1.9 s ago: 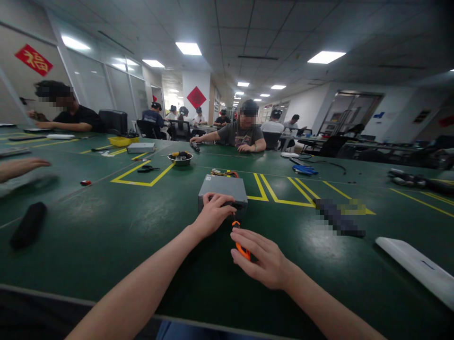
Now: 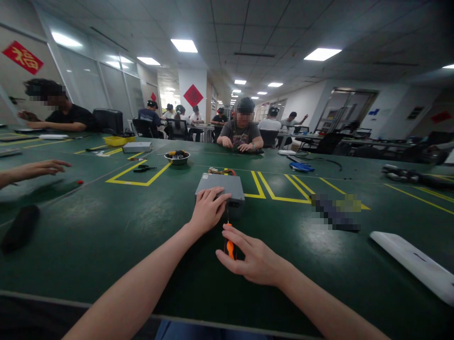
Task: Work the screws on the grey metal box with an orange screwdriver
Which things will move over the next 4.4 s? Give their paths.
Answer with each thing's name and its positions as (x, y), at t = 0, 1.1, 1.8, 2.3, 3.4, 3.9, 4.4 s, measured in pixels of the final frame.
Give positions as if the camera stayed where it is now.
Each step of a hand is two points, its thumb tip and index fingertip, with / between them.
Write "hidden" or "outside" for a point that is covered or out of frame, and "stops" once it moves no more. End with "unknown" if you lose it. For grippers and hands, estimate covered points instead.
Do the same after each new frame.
right hand: (226, 257)/(213, 254) (229, 250)/(223, 246) (228, 248)/(221, 246) (226, 256)/(216, 254) (226, 246)/(225, 241) (230, 244)/(226, 243) (225, 268)/(220, 243)

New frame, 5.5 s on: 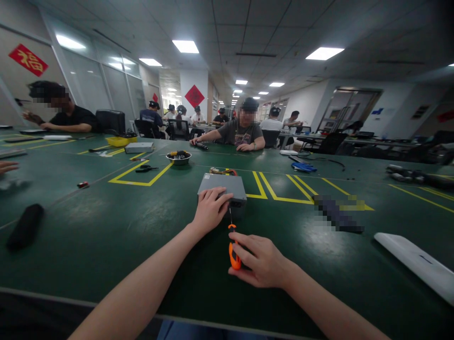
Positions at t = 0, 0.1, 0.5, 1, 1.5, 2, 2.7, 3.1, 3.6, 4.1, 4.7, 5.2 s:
orange and black screwdriver: (233, 239) (235, 238) (238, 235) (258, 234) (256, 234) (248, 235) (251, 237) (251, 237) (256, 235) (251, 236) (251, 232) (254, 235)
right hand: (228, 271)/(226, 251) (229, 269)/(229, 248) (233, 267)/(229, 242) (257, 255)/(249, 240) (253, 254)/(246, 241) (248, 265)/(239, 245) (251, 265)/(244, 248) (247, 265)/(242, 250) (250, 247)/(250, 246) (249, 263)/(240, 242) (252, 252)/(240, 244) (249, 253)/(244, 245)

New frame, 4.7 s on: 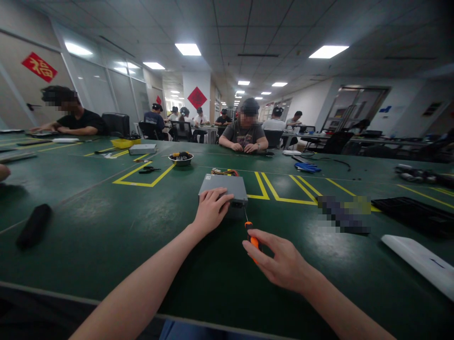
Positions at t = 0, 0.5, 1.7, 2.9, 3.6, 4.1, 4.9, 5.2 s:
orange and black screwdriver: (251, 233) (254, 236) (245, 237) (238, 237) (235, 236) stops
right hand: (251, 253)/(240, 245) (249, 255)/(244, 246) (244, 251)/(235, 245) (232, 255)/(227, 254) (236, 267)/(223, 257) (225, 273)/(220, 256) (227, 268)/(230, 255) (229, 268)/(227, 256)

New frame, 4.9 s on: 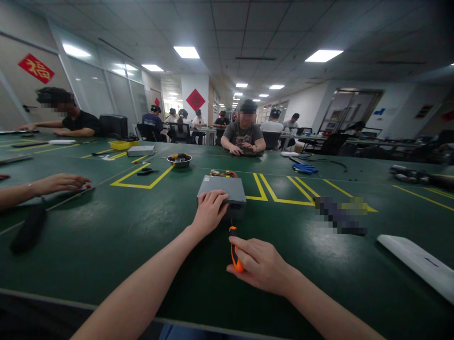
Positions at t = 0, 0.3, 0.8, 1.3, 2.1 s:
right hand: (226, 270)/(229, 256) (228, 270)/(226, 258) (227, 272)/(227, 258) (224, 274)/(226, 257) (227, 273)/(220, 250)

